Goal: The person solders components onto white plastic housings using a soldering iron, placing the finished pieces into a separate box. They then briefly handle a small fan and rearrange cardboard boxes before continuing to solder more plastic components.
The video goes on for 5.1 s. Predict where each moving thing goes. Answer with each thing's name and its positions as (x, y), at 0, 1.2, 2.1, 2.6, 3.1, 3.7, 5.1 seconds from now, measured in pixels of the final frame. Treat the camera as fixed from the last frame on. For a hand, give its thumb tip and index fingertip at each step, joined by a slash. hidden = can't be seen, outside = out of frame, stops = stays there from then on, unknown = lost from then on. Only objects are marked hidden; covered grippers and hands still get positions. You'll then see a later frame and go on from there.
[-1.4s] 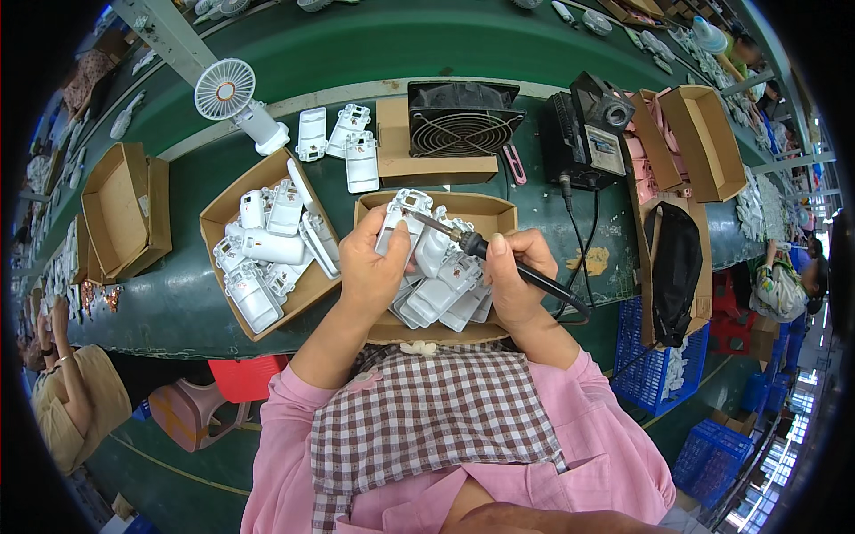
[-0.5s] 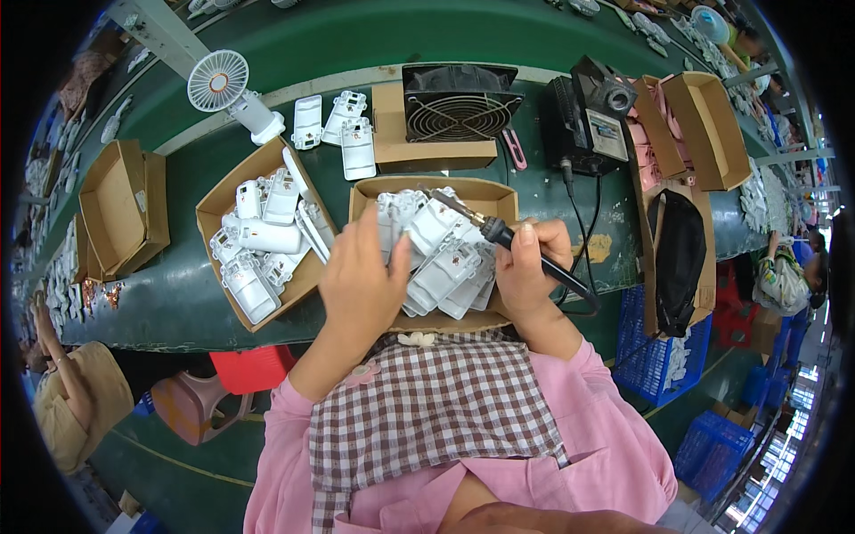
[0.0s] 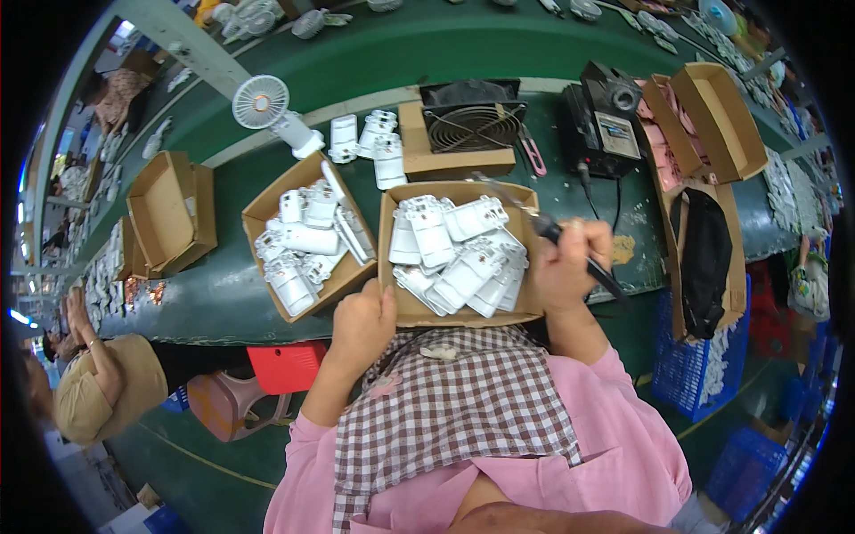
black soldering iron: (561, 240) (644, 224) (681, 168) (633, 106) stops
cardboard box of white housings: (458, 254) (402, 37) (367, 42) stops
white plastic housing: (343, 138) (343, 138) (343, 138) (343, 138) (343, 138) (344, 138) (324, 148)
left hand: (389, 291)/(379, 300) (368, 48)/(373, 56) (264, 192)/(254, 178) (288, 265)/(276, 249) (240, 202)/(221, 185) (281, 102)/(264, 108) (272, 110)/(256, 106)
right hand: (573, 225)/(572, 235) (659, 220)/(650, 232) (685, 151)/(681, 165) (630, 106)/(633, 104) (373, 163)/(360, 151) (359, 160)/(349, 138) (336, 153)/(339, 139)

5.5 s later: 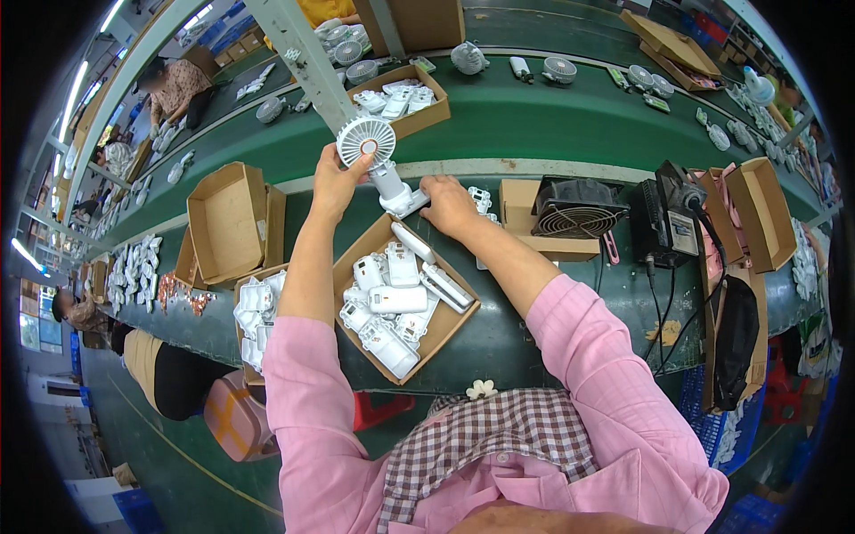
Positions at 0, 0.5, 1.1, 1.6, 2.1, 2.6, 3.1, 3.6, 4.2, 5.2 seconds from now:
shallow brown cardboard box: (224, 220) (224, 220) (224, 220) (224, 220) (225, 218) (224, 219) (239, 199) (501, 335) (560, 344) (540, 338)
left hand: (371, 154)/(354, 147) (370, 159)/(345, 152) (309, 195)/(292, 175) (362, 170)/(324, 146) (264, 215)/(248, 209) (254, 217)/(246, 221) (257, 245)/(247, 249) (420, 441)/(436, 430) (450, 351)/(474, 337) (375, 351)/(386, 350)
right hand: (425, 211)/(426, 193) (434, 209)/(427, 179) (440, 224)/(443, 187) (469, 291)/(467, 255) (547, 342)/(547, 309) (562, 346)/(563, 315) (542, 357)/(540, 330) (620, 347)/(610, 312) (627, 356)/(622, 312) (454, 338)/(449, 308)

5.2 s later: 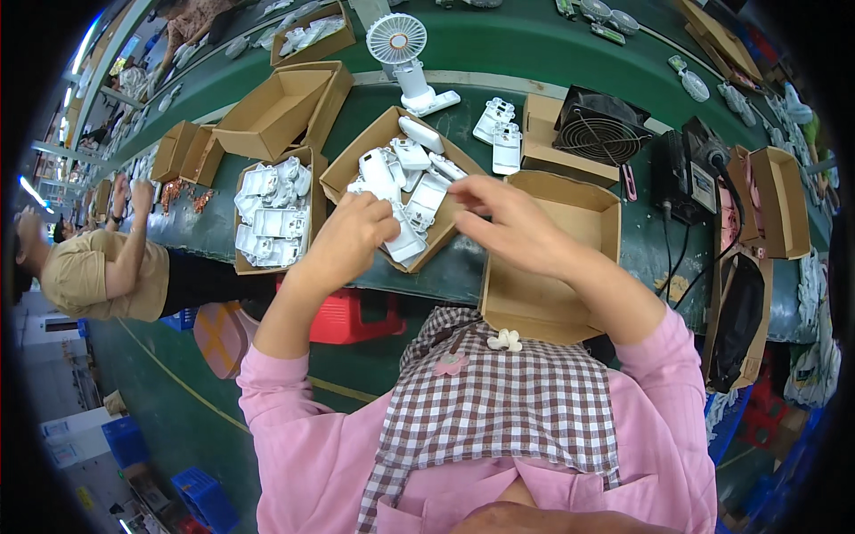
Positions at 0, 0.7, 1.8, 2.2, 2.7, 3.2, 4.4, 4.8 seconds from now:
stack of white plastic housings: (398, 230) (392, 233) (367, 213) (392, 157) (513, 133) (492, 227) (542, 244) (542, 242)
left hand: (375, 237)/(387, 237) (392, 252)/(362, 219) (371, 243)/(337, 209) (341, 213)/(320, 189) (416, 221)/(396, 219) (420, 232)/(440, 208) (518, 230)/(551, 219) (546, 276)/(553, 225)
right hand: (462, 222)/(460, 195) (397, 243)/(408, 223) (367, 227)/(383, 199) (380, 159)/(377, 151) (509, 129)/(493, 117) (496, 273)/(486, 186) (543, 261)/(528, 231) (552, 269)/(563, 197)

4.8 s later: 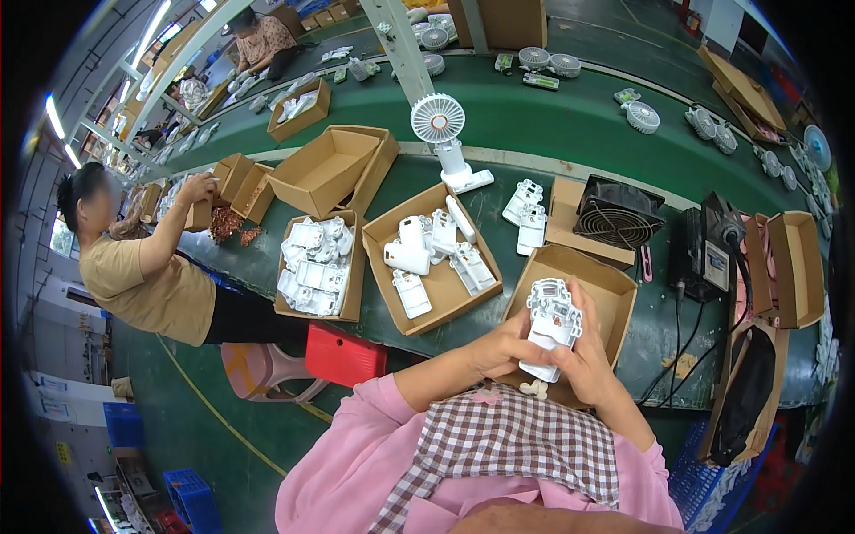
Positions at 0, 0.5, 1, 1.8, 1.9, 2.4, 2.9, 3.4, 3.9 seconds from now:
black soldering iron: (735, 243) (735, 243) (735, 243) (737, 252) (737, 254) (661, 333) (635, 346) (626, 344) hidden
stack of white plastic housings: (550, 324) (558, 364) (554, 362) (547, 295) (547, 291) (566, 292) (564, 282) stops
left hand: (550, 356)/(565, 308) (556, 371)/(581, 369) (548, 382)/(573, 378) (553, 322)/(552, 268) (553, 318)/(552, 267) (576, 314)/(569, 271) (579, 301)/(568, 266) (576, 298)/(563, 262) (575, 298)/(561, 260)
right hand: (553, 351)/(575, 283) (564, 406)/(555, 326) (554, 387)/(560, 321) (728, 233)/(736, 237) (727, 232)/(732, 239) (662, 320)/(662, 327) (628, 333)/(637, 339) (616, 329)/(626, 338) unknown

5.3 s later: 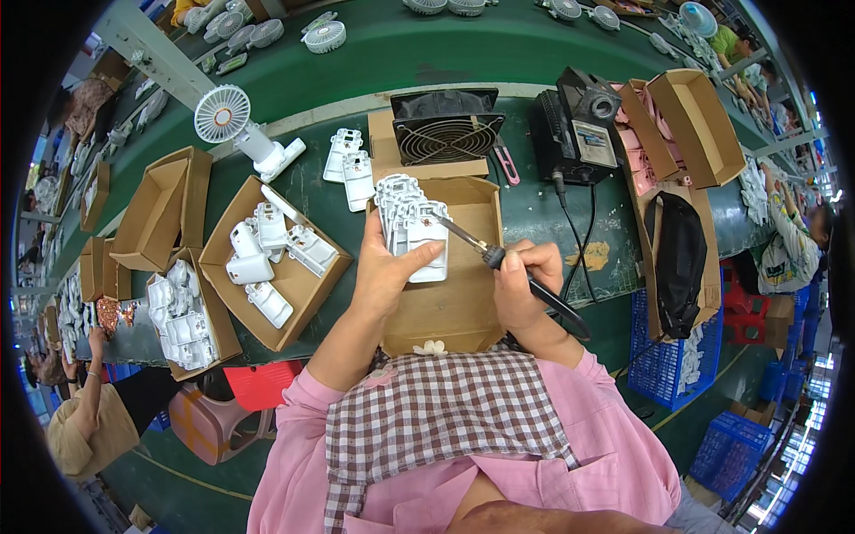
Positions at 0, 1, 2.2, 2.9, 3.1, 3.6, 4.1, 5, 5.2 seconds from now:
black soldering iron: (516, 272) (499, 276) (511, 271) (537, 99) (542, 103) (537, 109) (505, 265) (492, 265) (492, 265)
stack of white plastic housings: (410, 227) (401, 213) (405, 219) (357, 166) (362, 129) (361, 124) (386, 205) stops
white plastic housing: hidden hidden (415, 269) (409, 295) stops
left hand: (438, 243)/(406, 203) (408, 233)/(392, 202) (415, 239)/(393, 203) (368, 180)/(359, 159) (373, 134)/(366, 118) (368, 126)/(362, 114) (395, 220)/(370, 195) stops
right hand: (502, 258)/(516, 258) (474, 262)/(490, 264) (494, 258)/(508, 258) (546, 82)/(544, 85) (549, 89)/(545, 94) (546, 95)/(542, 100) (487, 254)/(505, 251) (471, 249)/(487, 253) (470, 248)/(487, 252)

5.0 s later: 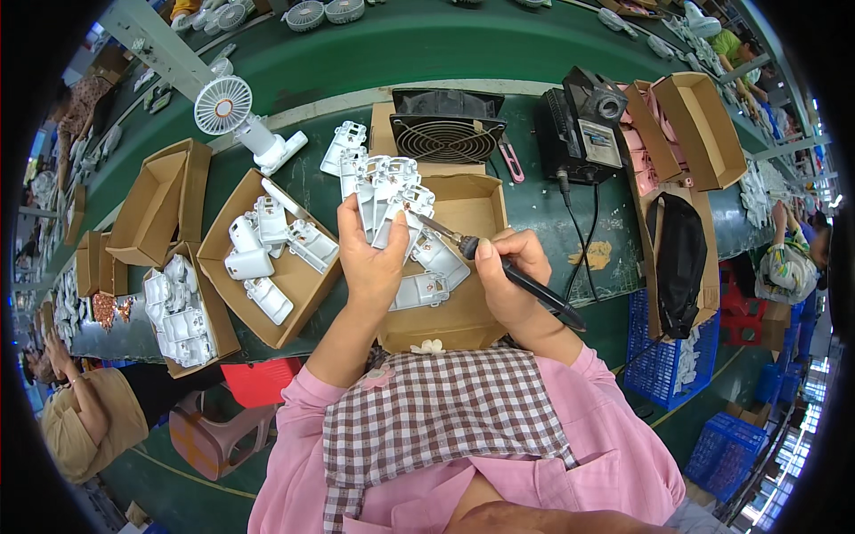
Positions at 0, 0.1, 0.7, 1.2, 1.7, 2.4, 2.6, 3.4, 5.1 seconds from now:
stack of white plastic housings: (391, 200) (391, 200) (394, 202) (394, 203) (395, 212) (400, 216) (401, 217) (406, 219) hidden
left hand: (401, 216)/(371, 192) (400, 217)/(370, 193) (403, 220)/(371, 195) (403, 221)/(372, 195) (401, 218)/(399, 202) (405, 220)/(400, 209) stops

